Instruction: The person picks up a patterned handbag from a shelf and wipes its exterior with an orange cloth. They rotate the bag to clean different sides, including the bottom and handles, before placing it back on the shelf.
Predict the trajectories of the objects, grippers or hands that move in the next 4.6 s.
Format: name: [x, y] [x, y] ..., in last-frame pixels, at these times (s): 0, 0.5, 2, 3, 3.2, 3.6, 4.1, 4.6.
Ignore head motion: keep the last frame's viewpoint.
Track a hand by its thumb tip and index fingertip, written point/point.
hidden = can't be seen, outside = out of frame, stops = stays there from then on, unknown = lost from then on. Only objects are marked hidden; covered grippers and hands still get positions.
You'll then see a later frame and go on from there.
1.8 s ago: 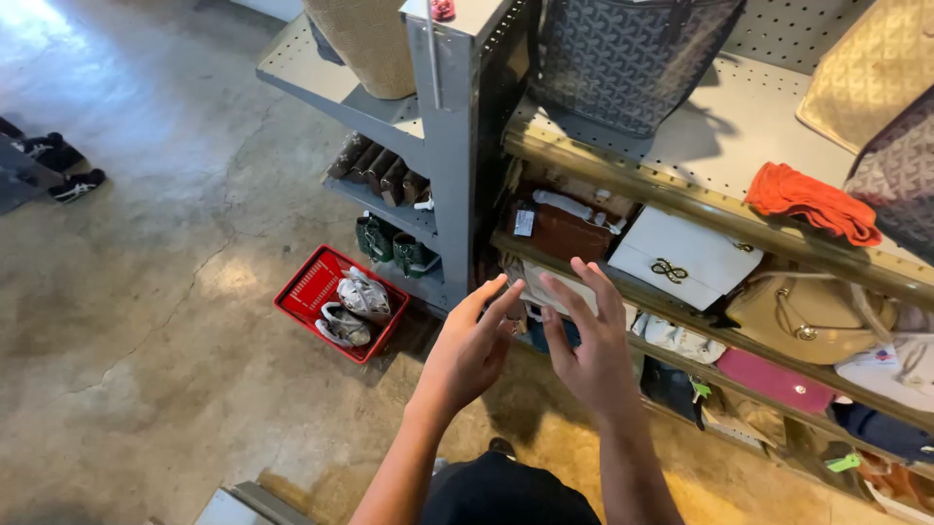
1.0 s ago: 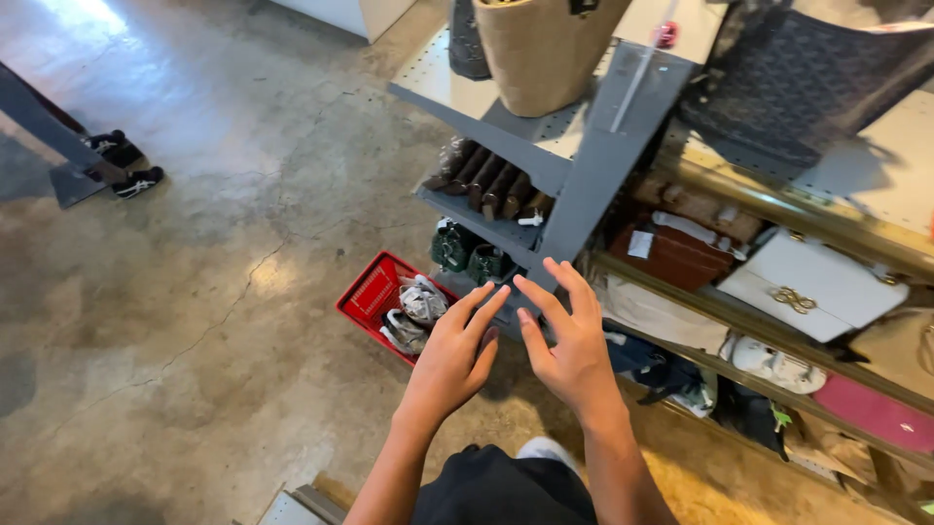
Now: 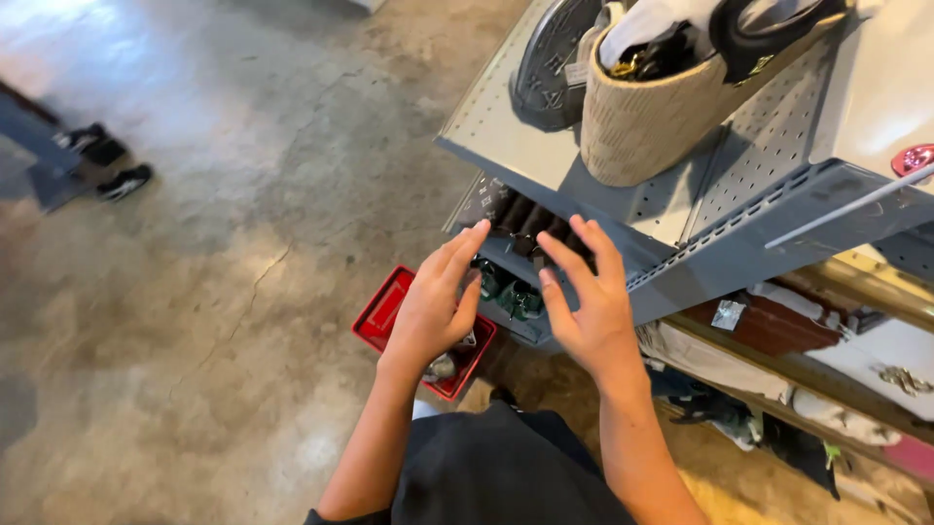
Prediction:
cream patterned handbag with wrapped handles: [453, 333] [453, 333] [453, 333] [445, 340] [445, 341] [447, 337] [488, 381] outside
left hand: [476, 278]/[485, 226] [411, 292]/[436, 248] [419, 318]/[443, 300] [429, 320]/[450, 308] [434, 326]/[455, 314] [451, 345]/[464, 319] [486, 375]/[517, 348] [667, 491]/[679, 485]
right hand: [548, 273]/[541, 237] [446, 285]/[447, 246] [436, 314]/[446, 292] [452, 333]/[457, 320] [454, 333]/[457, 319] [462, 336]/[463, 321] [522, 390]/[530, 364] outside

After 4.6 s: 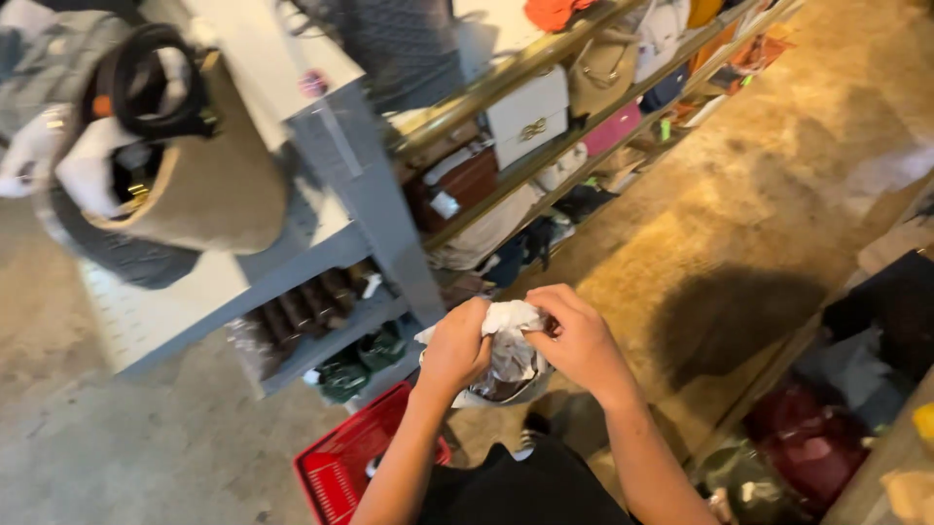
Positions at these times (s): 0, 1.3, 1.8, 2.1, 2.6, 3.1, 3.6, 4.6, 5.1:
cream patterned handbag with wrapped handles: [504, 360] [626, 92] [674, 47] [669, 41] [660, 3] outside [602, 24] outside outside
orange cloth: [556, 10] [556, 10] [556, 10] [556, 10] [556, 10] outside outside [646, 5] [601, 52]
left hand: [491, 329]/[491, 319] [639, 58]/outside [643, 59]/[585, 35] [587, 59]/[590, 64] [555, 41]/[566, 45] [524, 43]/[533, 42] [507, 67]/[504, 65] [572, 15]/[557, 14] [554, 29]/[534, 31]
right hand: [527, 333]/[523, 306] [656, 156]/[658, 145] [714, 53]/[727, 46] [695, 28]/[707, 18] outside outside outside [690, 34]/outside [630, 50]/[618, 29]

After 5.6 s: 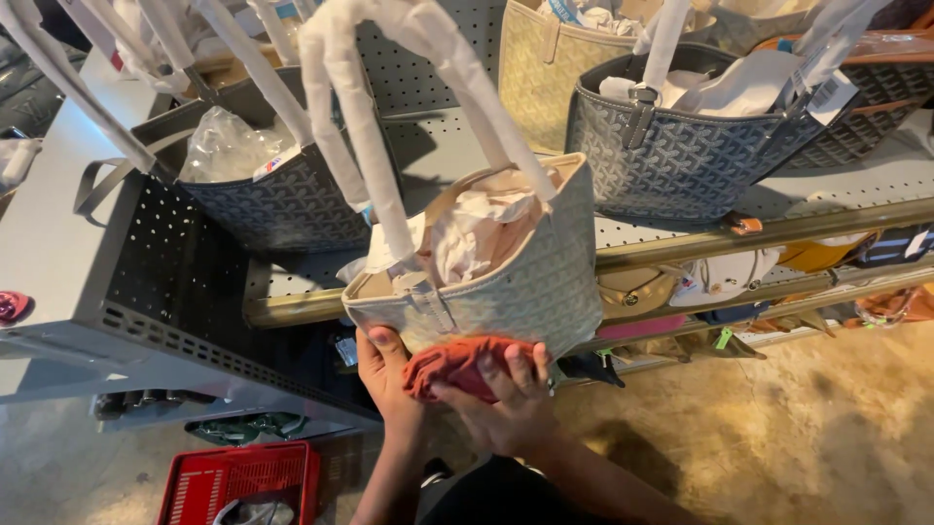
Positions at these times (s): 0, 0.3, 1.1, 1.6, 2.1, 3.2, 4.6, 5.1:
cream patterned handbag with wrapped handles: [482, 277] [474, 296] [460, 288] [464, 306] [469, 309] [463, 284] [462, 293] [468, 284]
orange cloth: [460, 366] [564, 262] [514, 299] [555, 261] [567, 248] [528, 308] [500, 311] [498, 334]
right hand: [456, 409]/[438, 388] [557, 322]/[578, 269] [534, 346]/[545, 273] [561, 303]/[574, 252] [573, 283]/[585, 236] [519, 358]/[550, 297] [485, 364]/[521, 296] [479, 392]/[506, 334]

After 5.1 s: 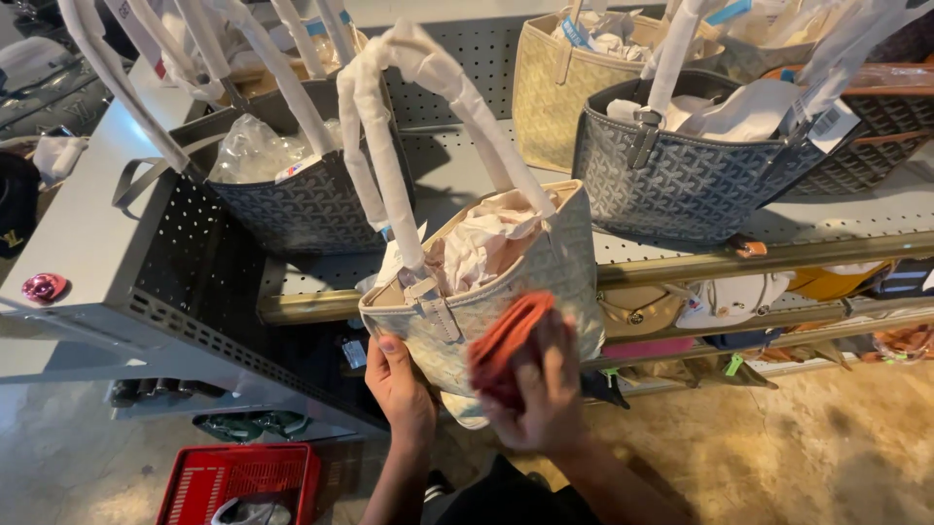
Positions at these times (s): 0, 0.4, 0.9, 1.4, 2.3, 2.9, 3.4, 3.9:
cream patterned handbag with wrapped handles: [482, 296] [472, 301] [472, 314] [470, 313] [468, 306] [482, 302] [486, 297] [474, 306]
orange cloth: [508, 346] [528, 322] [519, 338] [502, 349] [500, 357] [430, 366] [442, 366] [535, 333]
left hand: [386, 341]/[402, 316] [375, 346]/[389, 314] [371, 356]/[390, 333] [369, 359]/[388, 329] [366, 354]/[388, 327] [381, 341]/[405, 331] [384, 353]/[407, 345] [377, 349]/[398, 328]
right hand: [485, 402]/[515, 346] [499, 394]/[516, 316] [521, 385]/[536, 328] [490, 401]/[528, 330] [457, 417]/[498, 346] [445, 420]/[428, 394] [449, 431]/[442, 392] [519, 386]/[516, 347]

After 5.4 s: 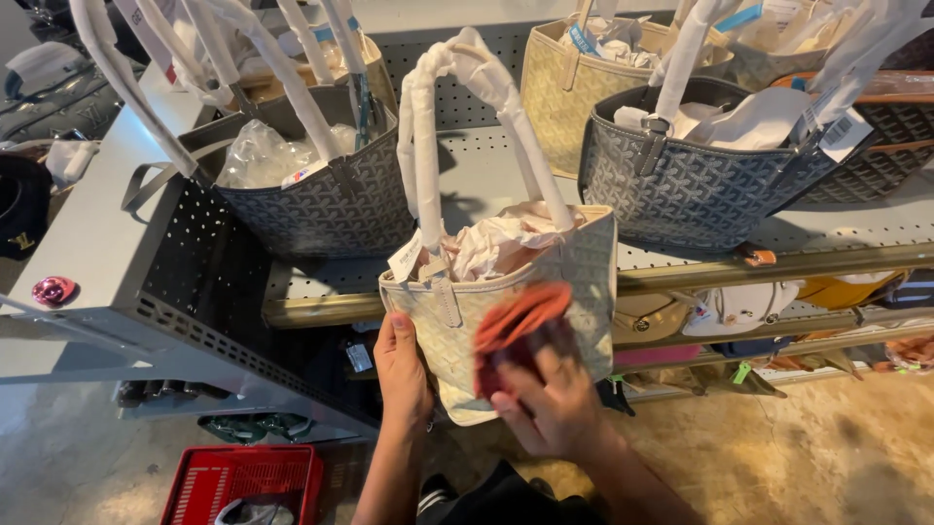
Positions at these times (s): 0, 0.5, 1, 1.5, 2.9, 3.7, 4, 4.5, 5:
orange cloth: [517, 331] [557, 332] [509, 340] [529, 360] [496, 359] [573, 304] [583, 268] [515, 321] [581, 269]
left hand: [398, 317]/[422, 309] [379, 321]/[401, 301] [403, 335]/[427, 323] [403, 331]/[425, 313] [384, 326]/[400, 299] [388, 326]/[410, 329] [395, 327]/[415, 334] [396, 320]/[414, 317] [398, 324]/[418, 326]
right hand: [501, 398]/[498, 366] [544, 385]/[560, 349] [480, 400]/[488, 363] [502, 415]/[499, 386] [473, 423]/[459, 391] [548, 355]/[572, 299] [576, 301]/[590, 249] [488, 384]/[487, 343] [557, 312]/[581, 250]

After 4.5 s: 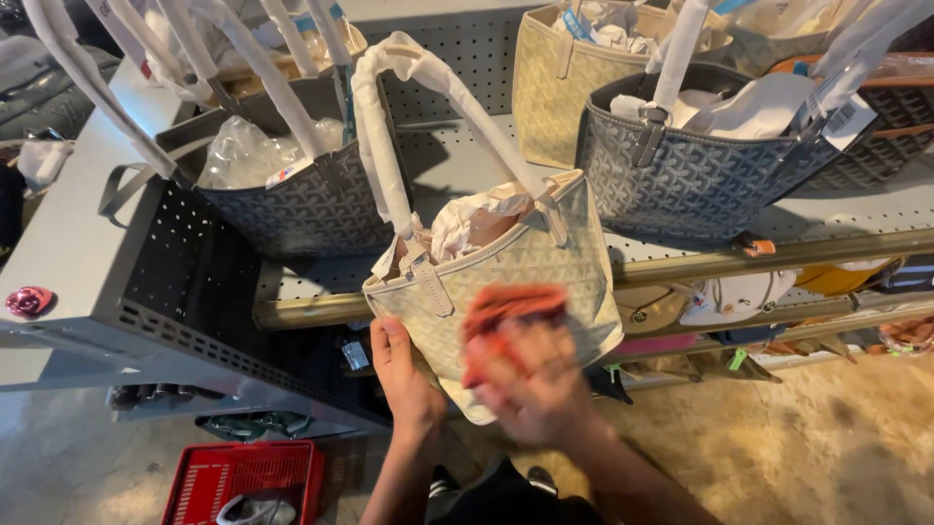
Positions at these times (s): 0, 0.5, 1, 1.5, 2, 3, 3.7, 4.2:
cream patterned handbag with wrapped handles: [493, 287] [481, 302] [478, 310] [487, 302] [489, 294] [491, 293] [471, 312] [470, 304]
orange cloth: [509, 324] [577, 271] [556, 277] [518, 312] [500, 311] [427, 353] [548, 279] [567, 280]
left hand: [386, 323]/[405, 319] [388, 327]/[409, 329] [389, 325]/[410, 326] [387, 325]/[408, 323] [383, 325]/[398, 315] [390, 345]/[398, 331] [379, 337]/[400, 334] [373, 328]/[391, 324]
right hand: [481, 389]/[480, 348] [552, 315]/[577, 250] [523, 335]/[546, 262] [481, 379]/[503, 319] [469, 386]/[464, 343] [432, 400]/[389, 394] [522, 326]/[547, 261] [541, 318]/[569, 258]

